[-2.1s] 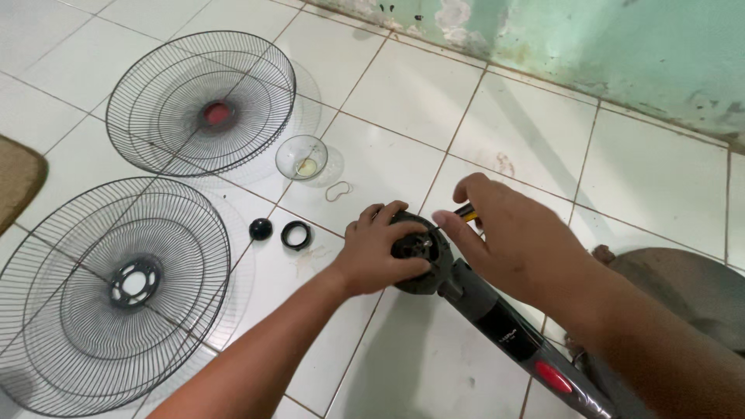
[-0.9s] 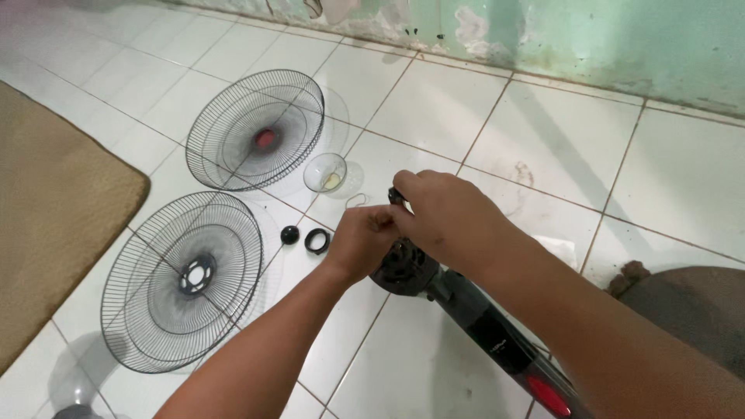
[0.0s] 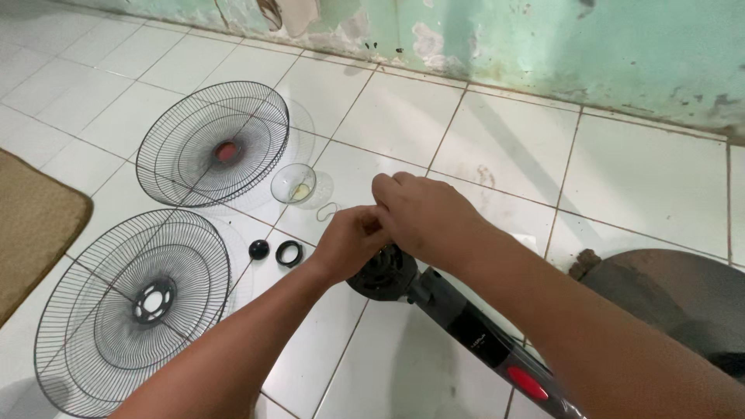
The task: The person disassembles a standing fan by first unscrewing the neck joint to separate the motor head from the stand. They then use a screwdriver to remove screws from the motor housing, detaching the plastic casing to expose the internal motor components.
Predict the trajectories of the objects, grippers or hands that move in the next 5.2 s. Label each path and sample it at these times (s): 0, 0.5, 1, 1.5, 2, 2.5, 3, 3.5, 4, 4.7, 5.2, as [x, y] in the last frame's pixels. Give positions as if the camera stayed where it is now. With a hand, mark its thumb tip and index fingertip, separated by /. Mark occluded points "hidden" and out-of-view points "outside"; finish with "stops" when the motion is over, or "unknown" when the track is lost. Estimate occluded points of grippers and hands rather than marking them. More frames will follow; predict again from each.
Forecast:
yellow and black screwdriver: hidden hidden hidden hidden [414, 224] [399, 208] [385, 219] [374, 225] [373, 224] [375, 223] [380, 227]
black fan motor head with control column: [435, 297] [435, 292] [436, 294] [438, 293] [435, 289] [428, 286] [426, 286] [423, 285] [425, 287] stops
left hand: [395, 231]/[395, 230] [395, 235]/[398, 236] [386, 236]/[396, 230] [376, 239]/[386, 232] [350, 235]/[360, 221] [360, 235]/[371, 224] [365, 233]/[375, 231] [365, 236]/[375, 239] stops
right hand: [382, 216]/[389, 203] [376, 210]/[387, 201] [382, 205]/[389, 188] [387, 202]/[394, 189] [405, 215]/[425, 215] [400, 216]/[410, 204] [382, 228]/[389, 213] [371, 235]/[378, 219] [370, 235]/[379, 221] [372, 233]/[379, 218] [377, 236]/[386, 223]

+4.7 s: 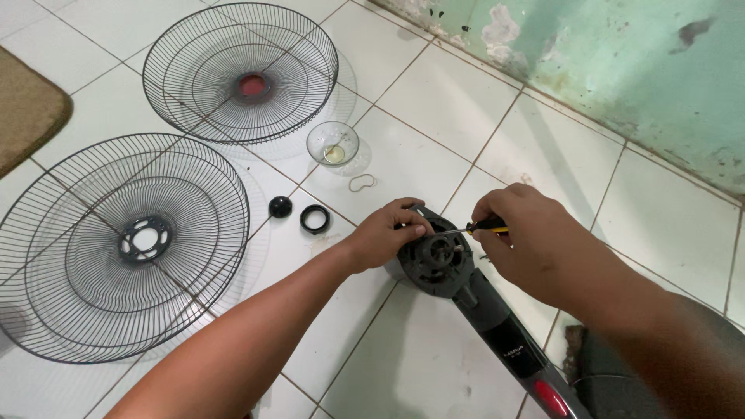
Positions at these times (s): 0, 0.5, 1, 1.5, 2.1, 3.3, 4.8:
yellow and black screwdriver: [475, 227] [477, 232] [461, 232] [438, 234] [455, 222] [456, 215] [475, 216]
left hand: [423, 229]/[429, 236] [422, 231]/[428, 238] [421, 240]/[430, 235] [422, 250]/[427, 239] [430, 234]/[432, 231] [430, 235]/[424, 231] [420, 235]/[416, 209]
right hand: [472, 237]/[477, 222] [474, 241]/[481, 228] [459, 222]/[491, 245] [474, 242]/[478, 242] [453, 209]/[481, 210] [453, 197]/[494, 216] [447, 216]/[489, 250]

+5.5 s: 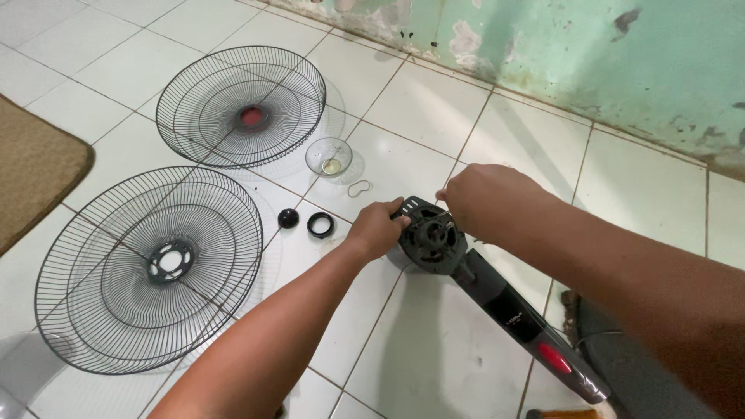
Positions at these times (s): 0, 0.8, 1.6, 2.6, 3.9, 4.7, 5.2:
yellow and black screwdriver: [447, 212] [447, 198] [441, 194] [442, 195] [445, 196] [488, 204] [489, 210]
left hand: [407, 219]/[400, 199] [405, 221]/[399, 200] [422, 221]/[426, 216] [399, 216]/[408, 200] [397, 221]/[409, 219] [389, 245]/[412, 223] [386, 246]/[407, 225]
right hand: [457, 215]/[456, 206] [447, 208]/[452, 191] [433, 195]/[442, 177] [437, 191]/[436, 171] [440, 200]/[444, 185] [490, 191]/[503, 199] [492, 197]/[502, 207]

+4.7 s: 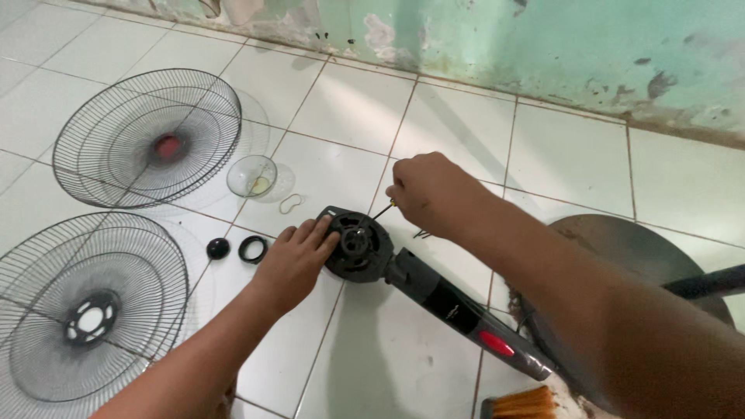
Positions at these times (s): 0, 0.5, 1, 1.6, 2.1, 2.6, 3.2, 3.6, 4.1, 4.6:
yellow and black screwdriver: [392, 204] [394, 210] [371, 224] [363, 238] [361, 237] [355, 241] [356, 238] [359, 243] [350, 247] [355, 230]
left hand: [314, 258]/[334, 231] [311, 260]/[330, 234] [335, 272]/[333, 234] [338, 272]/[336, 254] [337, 272]/[338, 254] [335, 272]/[334, 245] [333, 264]/[302, 218] [311, 235]/[312, 239] stops
right hand: [390, 191]/[407, 195] [393, 197]/[409, 204] [374, 207]/[386, 211] [363, 227]/[381, 228] [359, 223]/[378, 227] [355, 223]/[375, 230] [357, 230]/[379, 231] [360, 237]/[377, 236] [353, 240]/[370, 236] [356, 223]/[385, 232]

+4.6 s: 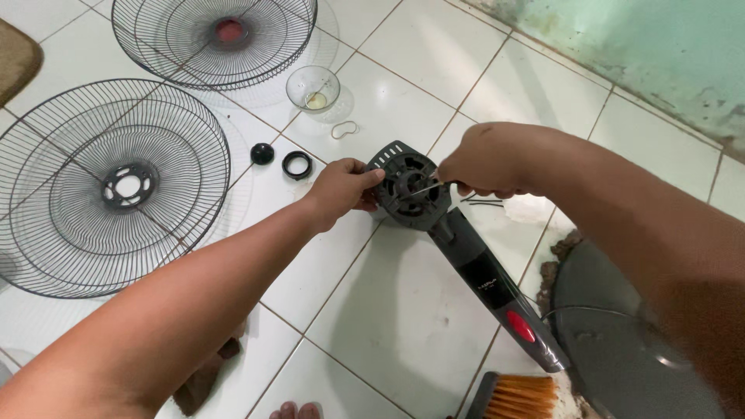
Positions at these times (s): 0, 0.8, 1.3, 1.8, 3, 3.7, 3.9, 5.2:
yellow and black screwdriver: [439, 184] [435, 196] [451, 183] [459, 174] [453, 180] [446, 170] [443, 166] [443, 160]
left hand: [380, 171]/[375, 180] [380, 173]/[376, 180] [402, 183]/[411, 146] [453, 194]/[454, 182] [456, 198]/[449, 184] [448, 197]/[433, 170] [445, 184]/[445, 172] [444, 181]/[440, 166]
right hand: [443, 177]/[470, 195] [437, 191]/[471, 207] [444, 171]/[466, 169] [452, 188]/[470, 163] [452, 168]/[463, 156] [444, 169]/[454, 153] [449, 167]/[442, 144] [448, 158]/[443, 133]

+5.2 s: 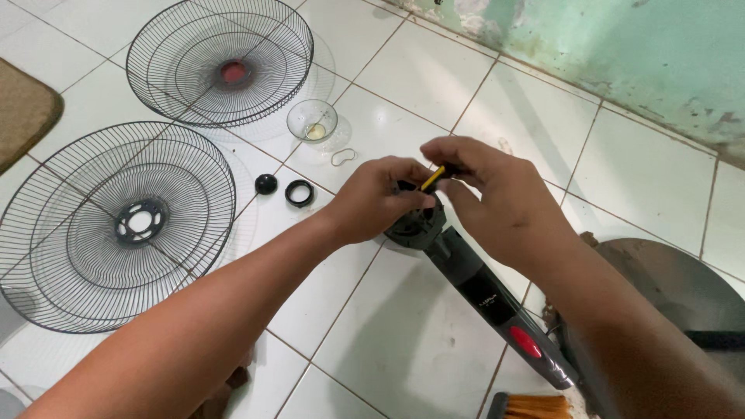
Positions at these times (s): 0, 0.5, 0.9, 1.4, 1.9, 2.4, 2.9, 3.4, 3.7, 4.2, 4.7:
yellow and black screwdriver: [431, 180] [436, 190] [436, 192] [435, 189] [437, 184] [435, 182] [431, 192] [428, 192] [436, 194] stops
left hand: [434, 199]/[431, 185] [436, 209]/[424, 198] [434, 213]/[431, 205] [432, 207]/[425, 205] [431, 211]/[424, 197] [433, 212]/[421, 198] [434, 220]/[434, 207] [399, 193]/[399, 163] [383, 189]/[373, 196] [382, 186]/[374, 202] [382, 191]/[374, 208]
right hand: [435, 178]/[430, 155] [419, 193]/[424, 165] [414, 198]/[421, 177] [414, 191]/[439, 174] [421, 187]/[437, 180] [421, 188]/[436, 185] [413, 202]/[431, 186] [428, 202]/[429, 183] [441, 199]/[432, 187] [447, 202]/[439, 186] [440, 204]/[438, 182]

